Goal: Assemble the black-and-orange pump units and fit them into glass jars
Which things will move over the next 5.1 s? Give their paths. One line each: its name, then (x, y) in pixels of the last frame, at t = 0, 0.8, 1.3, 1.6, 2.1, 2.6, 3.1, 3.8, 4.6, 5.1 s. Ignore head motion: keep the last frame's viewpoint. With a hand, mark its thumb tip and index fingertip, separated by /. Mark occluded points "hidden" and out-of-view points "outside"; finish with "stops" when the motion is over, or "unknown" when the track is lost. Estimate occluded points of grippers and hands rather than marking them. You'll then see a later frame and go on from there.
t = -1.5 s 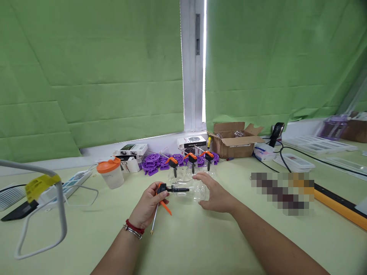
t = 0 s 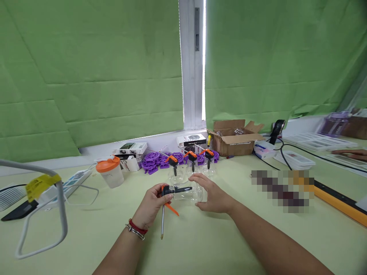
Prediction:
right hand: (200, 205)/(189, 180) (199, 178)/(191, 186) (197, 192)/(193, 173) (196, 184)/(191, 183) (198, 184)/(192, 178) (198, 185)/(191, 178) (201, 177)/(199, 198) (198, 182)/(195, 196) (197, 195)/(192, 175) (200, 179)/(198, 199)

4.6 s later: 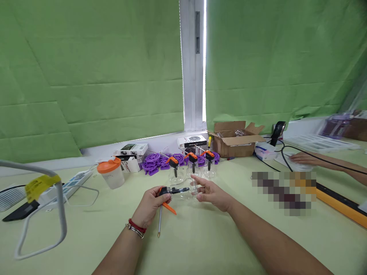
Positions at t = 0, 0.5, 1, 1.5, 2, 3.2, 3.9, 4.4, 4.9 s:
right hand: (197, 197)/(192, 176) (200, 180)/(198, 200) (196, 201)/(192, 175) (197, 184)/(191, 188) (197, 187)/(190, 183) (199, 181)/(194, 200) (196, 191)/(191, 177) (197, 183)/(195, 196) (197, 200)/(194, 173)

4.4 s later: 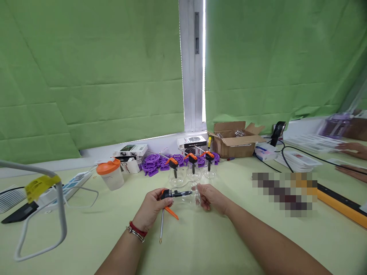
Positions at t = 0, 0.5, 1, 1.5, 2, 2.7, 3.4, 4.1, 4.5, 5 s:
left hand: (173, 199)/(172, 194) (171, 196)/(170, 192) (171, 197)/(171, 192) (172, 198)/(172, 194) (172, 198)/(173, 195) (175, 198)/(174, 196) (176, 199)/(173, 196) (176, 199)/(174, 197) (171, 195)/(168, 185) (169, 193)/(169, 196)
right hand: (197, 185)/(195, 198) (197, 202)/(193, 174) (196, 195)/(192, 177) (196, 189)/(191, 181) (195, 187)/(192, 191) (196, 184)/(192, 190) (196, 184)/(193, 190) (196, 184)/(193, 190) (196, 184)/(192, 190) (194, 189)/(189, 182)

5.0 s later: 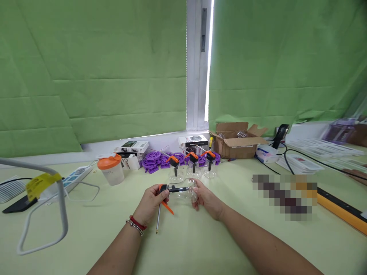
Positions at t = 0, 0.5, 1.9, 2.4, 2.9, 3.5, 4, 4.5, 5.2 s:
black-and-orange pump unit: (164, 189) (165, 189) (172, 189) (257, 152) (240, 153) (227, 155) stops
clear glass jar: (186, 190) (187, 190) (195, 201) (235, 159) (230, 164) (226, 168) stops
left hand: (169, 190)/(169, 193) (170, 190)/(170, 197) (156, 185)/(168, 189) (154, 181)/(159, 185) (157, 181)/(161, 185) (157, 182)/(161, 186) (158, 182)/(161, 186) (157, 183)/(160, 187) (153, 192)/(143, 184)
right hand: (194, 187)/(190, 180) (195, 184)/(190, 186) (201, 212)/(191, 194) (230, 163)/(240, 157) unknown

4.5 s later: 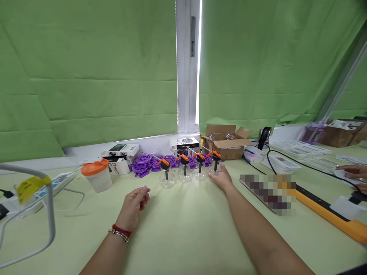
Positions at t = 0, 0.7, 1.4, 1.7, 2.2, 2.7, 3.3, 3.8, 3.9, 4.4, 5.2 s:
black-and-orange pump unit: (165, 164) (165, 164) (165, 164) (165, 164) (165, 164) (165, 164) (167, 168) (152, 187) (148, 191) (152, 202) (150, 204)
clear glass jar: (167, 179) (167, 179) (167, 179) (167, 179) (167, 179) (167, 179) (169, 182) (173, 198) (174, 196) (176, 201) (174, 205)
left hand: (147, 188)/(150, 192) (142, 198)/(133, 190) (149, 200)/(141, 191) (150, 202)/(143, 192) unknown
right hand: (210, 174)/(220, 163) (204, 182)/(213, 166) (192, 198)/(198, 185) unknown

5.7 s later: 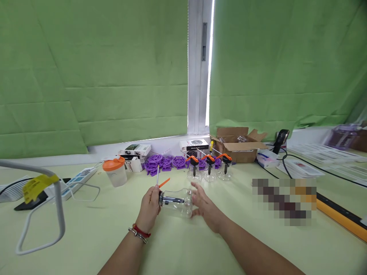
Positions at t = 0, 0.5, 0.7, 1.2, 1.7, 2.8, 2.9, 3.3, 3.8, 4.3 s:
black-and-orange pump unit: (160, 198) (159, 197) (163, 199) (160, 199) (156, 198) (156, 204) (156, 206) (156, 208) (155, 212) (157, 212)
clear glass jar: (182, 202) (180, 202) (185, 208) (181, 204) (186, 200) (237, 177) stops
glass jar with black-and-orange pump: (194, 170) (194, 170) (194, 170) (194, 170) (194, 170) (194, 170) (194, 170) (194, 170) (194, 170) (188, 177)
left hand: (159, 185)/(162, 196) (158, 185)/(162, 197) (162, 186)/(164, 197) (159, 186)/(162, 198) (155, 185)/(158, 196) (159, 193)/(155, 203) (158, 193)/(155, 203) (160, 194)/(155, 206) (157, 197)/(152, 205) (158, 187)/(155, 187)
right hand: (192, 197)/(189, 185) (185, 219)/(183, 190) (192, 195)/(183, 196) (186, 218)/(183, 188) (196, 210)/(183, 196) (231, 183)/(246, 179) (230, 184)/(244, 178) (227, 175)/(247, 163) (187, 176)/(199, 164) (185, 185)/(191, 173)

